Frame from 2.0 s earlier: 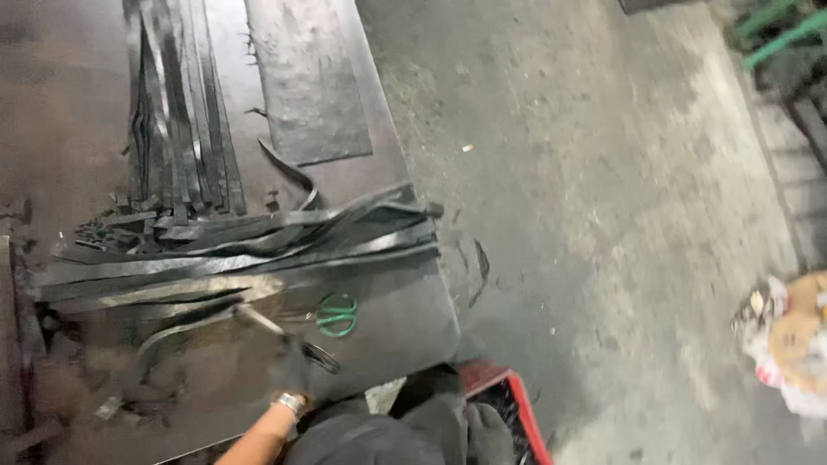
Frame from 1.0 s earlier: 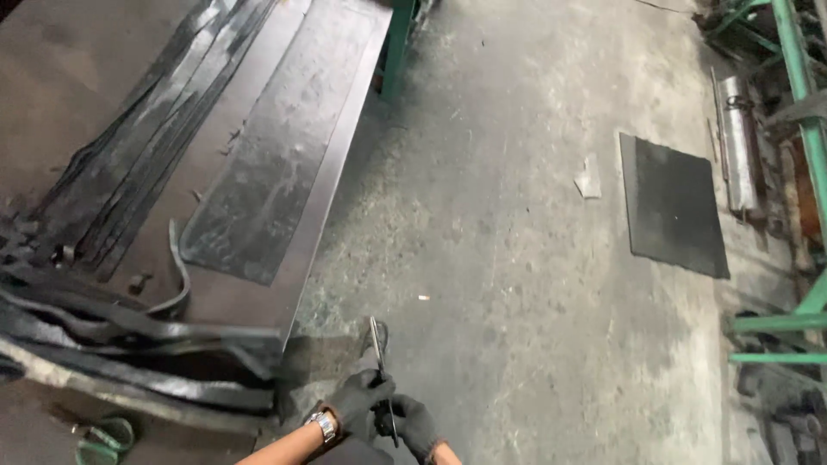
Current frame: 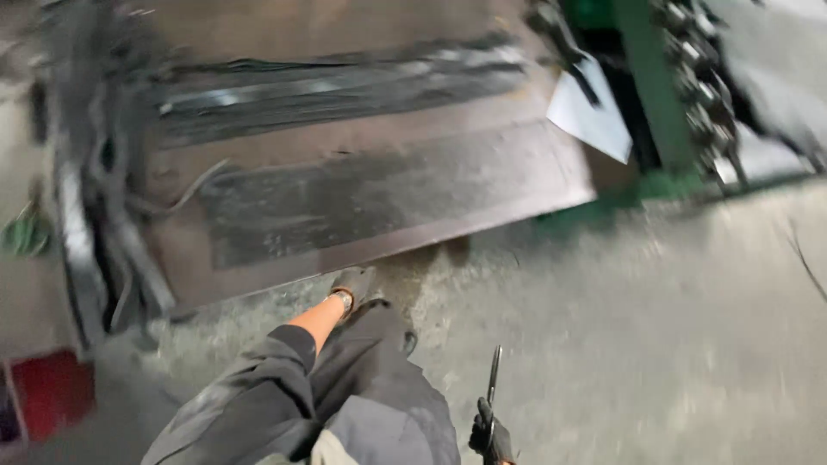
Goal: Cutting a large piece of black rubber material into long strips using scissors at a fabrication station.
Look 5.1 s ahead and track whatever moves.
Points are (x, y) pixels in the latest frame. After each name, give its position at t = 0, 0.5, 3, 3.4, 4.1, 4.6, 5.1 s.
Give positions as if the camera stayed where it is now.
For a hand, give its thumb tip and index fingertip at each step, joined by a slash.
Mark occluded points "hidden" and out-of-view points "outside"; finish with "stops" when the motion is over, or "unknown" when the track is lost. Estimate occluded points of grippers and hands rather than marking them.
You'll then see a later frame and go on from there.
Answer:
large black-handled shears: (491, 398) (516, 264) (475, 182) (500, 164) (589, 168) (591, 158) (628, 152)
curved black rubber offcut: (185, 195) (185, 195) (163, 231) (183, 260) (183, 260) hidden hidden
left hand: (374, 267)/(369, 273) (342, 219)/(346, 233) (212, 250)/(183, 258) (365, 226)/(356, 242) (422, 210)/(421, 223) (522, 190)/(513, 201) (574, 172)/(578, 180)
right hand: (483, 402)/(483, 425) (528, 301)/(532, 300) (477, 193)/(497, 200) (506, 172)/(520, 179) (596, 173)/(600, 172) (608, 153)/(610, 156) (642, 143)/(641, 150)

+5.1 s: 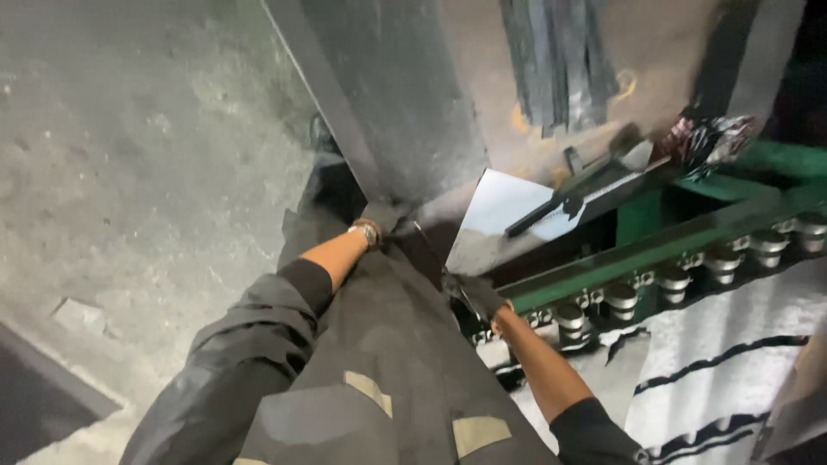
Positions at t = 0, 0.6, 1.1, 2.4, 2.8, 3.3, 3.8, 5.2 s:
large black-handled shears: (442, 266) (429, 237) (428, 232) (424, 226) (415, 209) (416, 207) (414, 210) (401, 183)
long black rubber sheet: (388, 84) (403, 116) (411, 120) (411, 121) (409, 119) (414, 118) (414, 117) (404, 99)
left hand: (411, 204)/(404, 214) (398, 223)/(409, 208) (400, 226)/(408, 207) (396, 207)/(398, 201) (389, 213)/(400, 201) (390, 175)/(377, 155) (392, 176)/(372, 148) (379, 142)/(358, 113)
right hand: (451, 278)/(447, 281) (431, 251)/(440, 263) (426, 246)/(436, 256) (420, 245)/(430, 252) (411, 230)/(427, 241) (410, 227)/(419, 234) (413, 229)/(422, 234) (403, 207)/(410, 213)

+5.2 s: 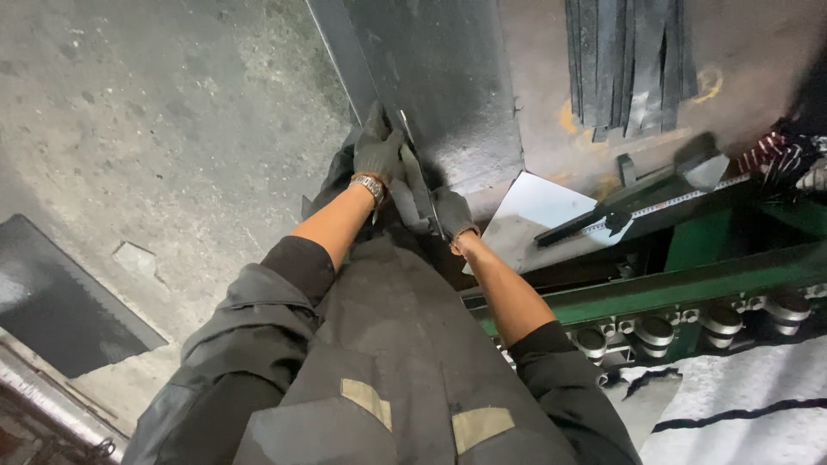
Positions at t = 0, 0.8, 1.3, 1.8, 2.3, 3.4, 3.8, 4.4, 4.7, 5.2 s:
large black-handled shears: (423, 174) (423, 176) (428, 170) (412, 145) (408, 143) (397, 104) (395, 109) (394, 106) (384, 72) (378, 66)
long black rubber sheet: (433, 84) (435, 87) (437, 82) (430, 75) (425, 56) (413, 9) (412, 2) outside outside outside
left hand: (399, 131)/(380, 97) (398, 133)/(378, 100) (401, 129)/(381, 105) (398, 130)/(380, 106) (381, 84)/(357, 55) (378, 82)/(365, 58) (364, 45)/(343, 14) (362, 39)/(347, 7) (362, 37)/(353, 14) outside
right hand: (422, 201)/(429, 207) (425, 200)/(428, 203) (429, 190)/(433, 195) (409, 167)/(418, 169) (412, 162)/(419, 166) (385, 129)/(404, 135) (394, 129)/(408, 137) (394, 132)/(406, 137) (383, 100)/(399, 107) (373, 88)/(389, 98)

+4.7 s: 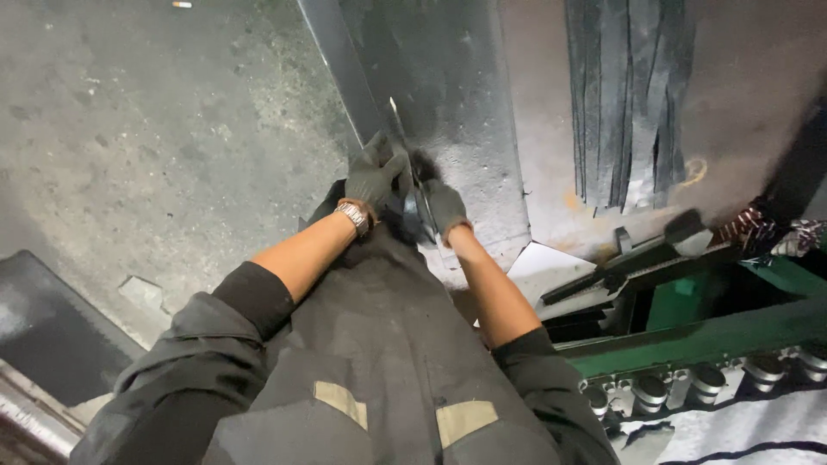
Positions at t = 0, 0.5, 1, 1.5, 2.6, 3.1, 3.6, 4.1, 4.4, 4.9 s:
large black-handled shears: (412, 168) (407, 165) (406, 165) (399, 127) (396, 132) (383, 87) (383, 94) (380, 84) (364, 43) (366, 52)
long black rubber sheet: (442, 116) (437, 107) (438, 107) (437, 96) (432, 88) (426, 63) (421, 47) (410, 5) outside outside
left hand: (401, 158)/(392, 133) (382, 121)/(364, 89) (379, 119)/(363, 89) (382, 118)/(370, 91) (364, 69)/(352, 46) (363, 64)/(347, 41) (345, 22)/outside (343, 3)/outside (342, 9)/outside outside
right hand: (411, 194)/(423, 195) (403, 186)/(415, 190) (403, 181)/(417, 190) (388, 165)/(401, 161) (405, 154)/(407, 156) (372, 106)/(386, 123) (388, 117)/(395, 122) (383, 116)/(391, 117) (352, 71)/(356, 61) (374, 76)/(378, 86)

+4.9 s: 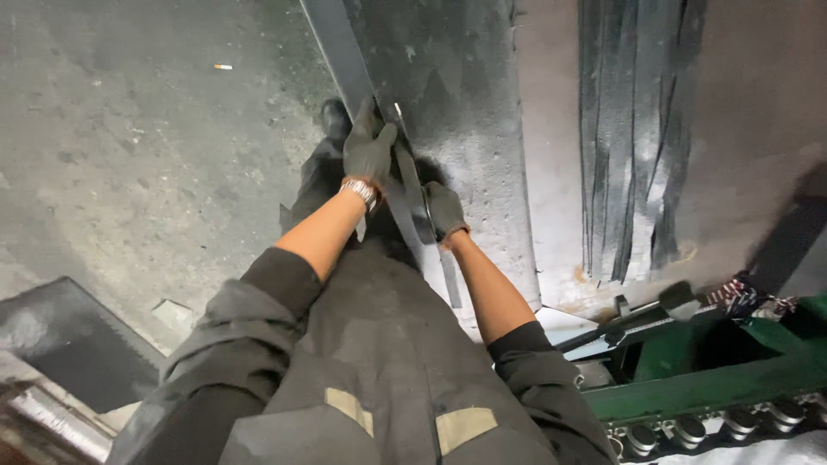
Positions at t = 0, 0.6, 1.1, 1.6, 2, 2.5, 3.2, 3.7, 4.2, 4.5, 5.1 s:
large black-handled shears: (415, 171) (416, 169) (407, 131) (405, 132) (403, 131) (398, 108) (393, 95) (389, 93) (371, 35) (377, 50) (371, 51)
long black rubber sheet: (459, 142) (462, 137) (454, 111) (452, 99) (452, 93) (441, 76) (440, 49) (433, 44) (435, 48) (432, 36) (423, 10)
left hand: (392, 128)/(368, 96) (390, 118)/(374, 80) (388, 115)/(375, 84) (374, 80)/(354, 45) (371, 71)/(354, 43) (369, 68)/(350, 44) (351, 15)/outside (347, 2)/outside (350, 9)/outside outside outside
right hand: (421, 192)/(423, 196) (417, 189)/(425, 192) (399, 154)/(412, 161) (398, 157)/(413, 161) (403, 152)/(415, 161) (397, 135)/(410, 140) (392, 118)/(406, 126) (391, 114)/(404, 124) (371, 79)/(359, 35) (370, 76)/(377, 67) (369, 72)/(385, 87)

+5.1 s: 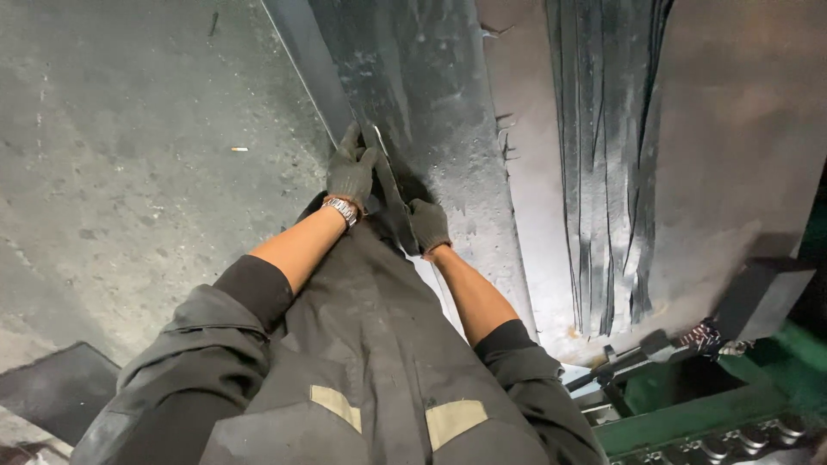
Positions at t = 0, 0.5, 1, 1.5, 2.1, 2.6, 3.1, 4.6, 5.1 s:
large black-handled shears: (398, 189) (390, 155) (389, 155) (390, 154) (379, 119) (374, 123) (379, 151) (363, 113) (366, 117)
long black rubber sheet: (446, 181) (443, 165) (443, 162) (446, 161) (442, 152) (439, 153) (437, 159) (435, 148) (435, 149)
left hand: (374, 150)/(356, 121) (374, 147)/(361, 118) (355, 112)/(334, 84) (353, 109)/(333, 80) (357, 106)/(336, 73) (346, 89)/(324, 61) (342, 102)/(322, 75) (318, 54)/(298, 29) (317, 54)/(301, 33)
right hand: (398, 208)/(409, 213) (387, 180)/(402, 186) (383, 179)/(398, 182) (388, 177)/(399, 182) (375, 148)/(388, 152) (368, 148)/(383, 157) (376, 175)/(387, 176) (366, 135)/(379, 142) (379, 136)/(381, 138)

